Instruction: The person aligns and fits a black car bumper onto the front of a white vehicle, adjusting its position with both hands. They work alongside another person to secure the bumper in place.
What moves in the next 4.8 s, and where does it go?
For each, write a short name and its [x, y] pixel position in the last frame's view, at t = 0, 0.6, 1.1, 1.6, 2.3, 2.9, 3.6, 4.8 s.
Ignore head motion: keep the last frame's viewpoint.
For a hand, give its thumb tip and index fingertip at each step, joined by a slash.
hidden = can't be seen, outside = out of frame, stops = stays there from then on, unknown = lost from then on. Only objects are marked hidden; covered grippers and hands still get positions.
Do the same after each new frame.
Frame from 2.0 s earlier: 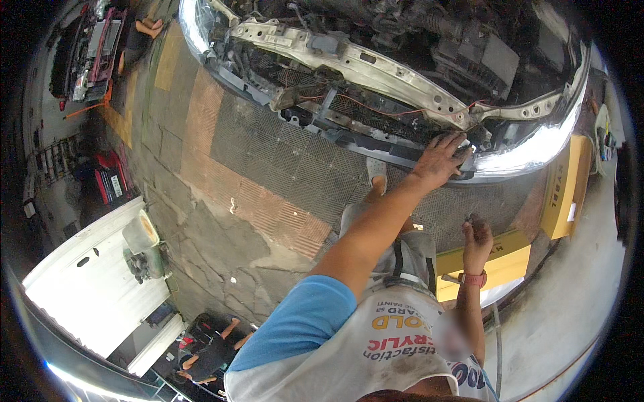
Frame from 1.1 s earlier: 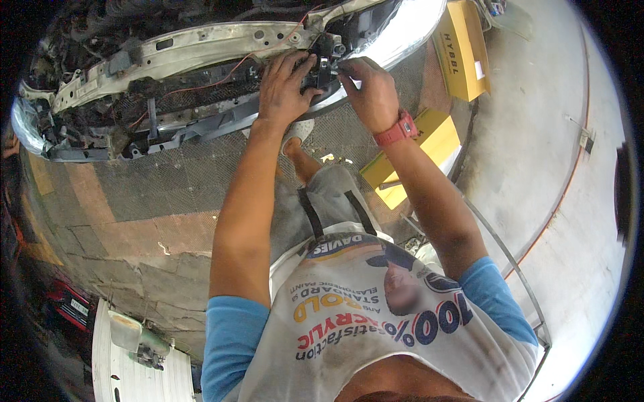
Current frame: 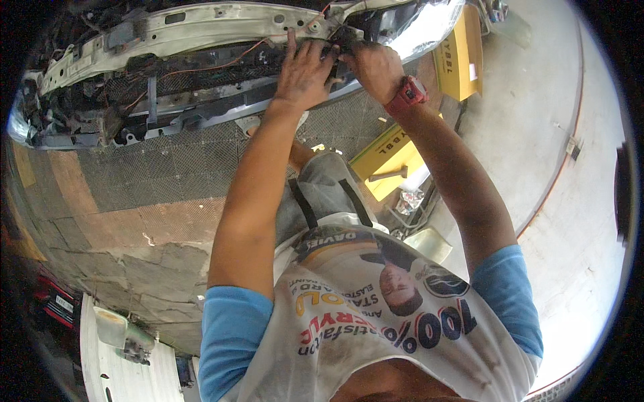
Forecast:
black car bumper: [211, 114] [214, 110] [215, 110] [202, 112] [262, 104] [257, 102] [272, 100] [359, 75]
left hand: [334, 79]/[335, 49] [334, 80]/[334, 49] [337, 77]/[337, 47] [332, 80]/[331, 50] [314, 76]/[313, 43] [309, 66]/[299, 34] [305, 68]/[299, 40] [299, 87]/[287, 57]
right hand: [349, 63]/[354, 52] [356, 60]/[352, 55] [352, 59]/[350, 50] [349, 64]/[348, 58] [317, 58]/[322, 46] [341, 154]/[344, 144] [363, 187]/[364, 184] [423, 2]/[420, 9]

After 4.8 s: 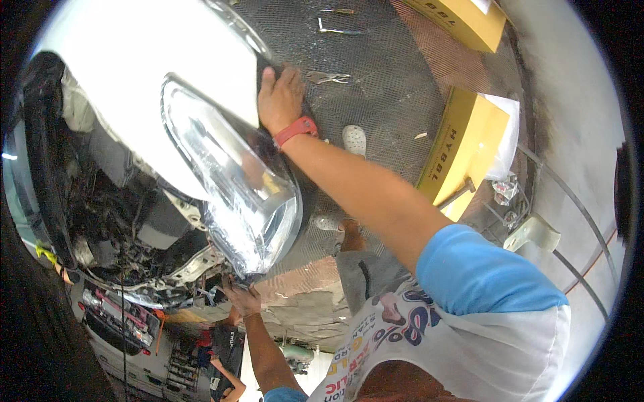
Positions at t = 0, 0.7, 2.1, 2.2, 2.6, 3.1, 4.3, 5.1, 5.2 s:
black cordless drill: hidden hidden hidden hidden hidden hidden outside [222, 296] [217, 294]
black car bumper: [300, 216] [295, 220] [285, 240] [286, 233] [251, 225] stops
left hand: [251, 283]/[231, 273] [252, 275]/[227, 269] [254, 273]/[227, 281] [256, 267]/[233, 281] [349, 246]/[337, 232] [382, 229]/[364, 230] [440, 205]/[431, 205] [437, 242]/[436, 232] [428, 248]/[427, 237]
right hand: [270, 71]/[288, 65] [456, 203]/[464, 201] [497, 158]/[497, 151] [508, 134]/[507, 128] [502, 101]/[503, 90] outside outside [215, 303]/[212, 285] [212, 296]/[209, 277]

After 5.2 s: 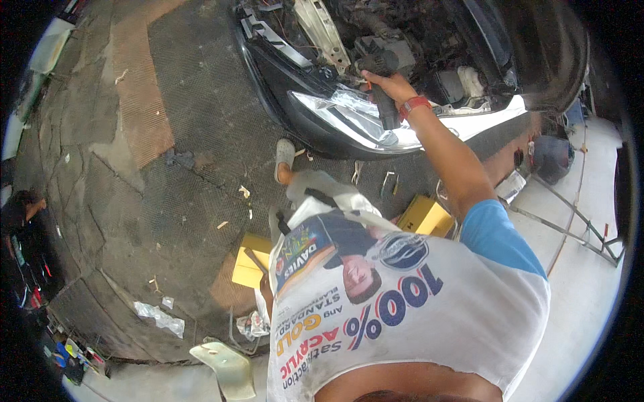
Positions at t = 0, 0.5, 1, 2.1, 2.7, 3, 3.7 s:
black cordless drill: [383, 91] [375, 80] [366, 69] [368, 71] [368, 75] [371, 75] [363, 74]
left hand: [268, 270]/[268, 266] [218, 220]/[217, 220] [207, 213]/[208, 211] [332, 123]/[329, 98] [343, 117]/[338, 96] stops
right hand: [362, 71]/[366, 76] [358, 72]/[362, 79] [361, 92]/[363, 81] [366, 93]/[369, 87] [369, 97]/[371, 89] [370, 99]/[372, 90] [371, 88]/[366, 72]

